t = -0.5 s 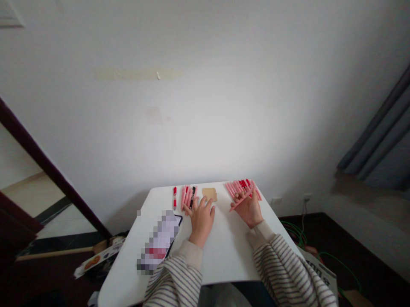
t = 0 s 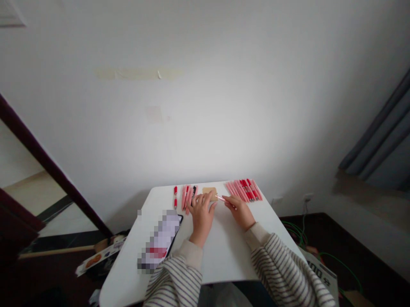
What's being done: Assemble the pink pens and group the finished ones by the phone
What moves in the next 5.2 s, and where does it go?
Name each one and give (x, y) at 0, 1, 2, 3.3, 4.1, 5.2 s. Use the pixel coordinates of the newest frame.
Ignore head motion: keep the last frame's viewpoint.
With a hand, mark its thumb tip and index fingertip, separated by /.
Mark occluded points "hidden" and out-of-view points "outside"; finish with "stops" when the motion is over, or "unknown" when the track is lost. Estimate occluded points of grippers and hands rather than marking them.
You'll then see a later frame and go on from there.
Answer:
pink pen: (227, 201) (232, 192) (234, 192) hidden hidden hidden
pink pen barrel: hidden hidden hidden (203, 194) (215, 202) (215, 202)
left hand: (215, 203)/(212, 192) (222, 189)/(219, 181) (233, 191)/(234, 187) (200, 199)/(198, 194) (210, 203)/(209, 200) (208, 203)/(210, 203)
right hand: (225, 202)/(221, 198) (238, 197)/(236, 194) (243, 194)/(242, 192) (222, 197)/(219, 193) (223, 200)/(221, 200) (227, 199)/(225, 199)

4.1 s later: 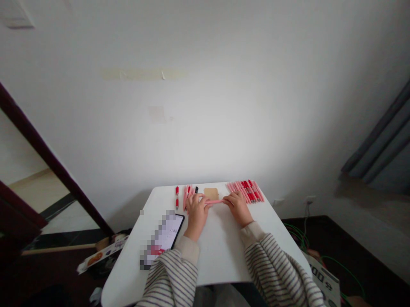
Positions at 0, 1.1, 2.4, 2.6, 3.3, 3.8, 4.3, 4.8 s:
pink pen barrel: (215, 202) (215, 202) (215, 202) (215, 202) (215, 202) (215, 203) (209, 202) (200, 200)
left hand: (210, 203)/(209, 200) (208, 203)/(210, 203) (207, 203)/(208, 204) (210, 204)/(208, 200) (210, 203)/(208, 198) (211, 206)/(209, 202) (202, 204)/(205, 203) (199, 203)/(194, 201)
right hand: (223, 200)/(221, 200) (227, 199)/(225, 200) (228, 198)/(226, 198) (229, 198)/(226, 197) (229, 197)/(227, 197) (229, 197)/(226, 197) (233, 195)/(230, 194) (234, 194)/(232, 194)

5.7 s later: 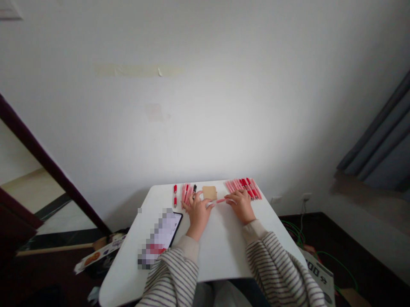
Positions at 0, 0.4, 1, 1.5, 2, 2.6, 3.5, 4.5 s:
pink pen barrel: (209, 205) (209, 206) (207, 203) (213, 204) (208, 202) (211, 204) (199, 200) (211, 203)
left hand: (212, 206)/(212, 202) (213, 207)/(213, 205) (210, 204)/(209, 205) (216, 210)/(215, 208) (210, 204)/(208, 203) (213, 207)/(212, 205) (201, 206)/(198, 201) (210, 204)/(209, 203)

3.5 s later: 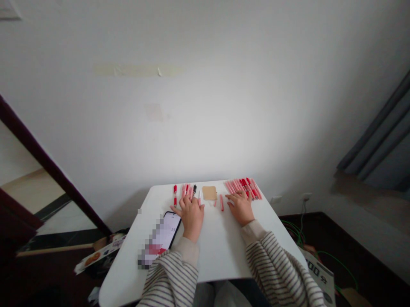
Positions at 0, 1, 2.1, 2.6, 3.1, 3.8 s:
pink pen barrel: (199, 200) (211, 203) (200, 200) (199, 200) (206, 202) (201, 203)
left hand: (201, 206)/(198, 201) (210, 204)/(209, 203) (198, 201)/(195, 199) (198, 202)/(193, 200) (207, 204)/(207, 199) (202, 206)/(202, 203)

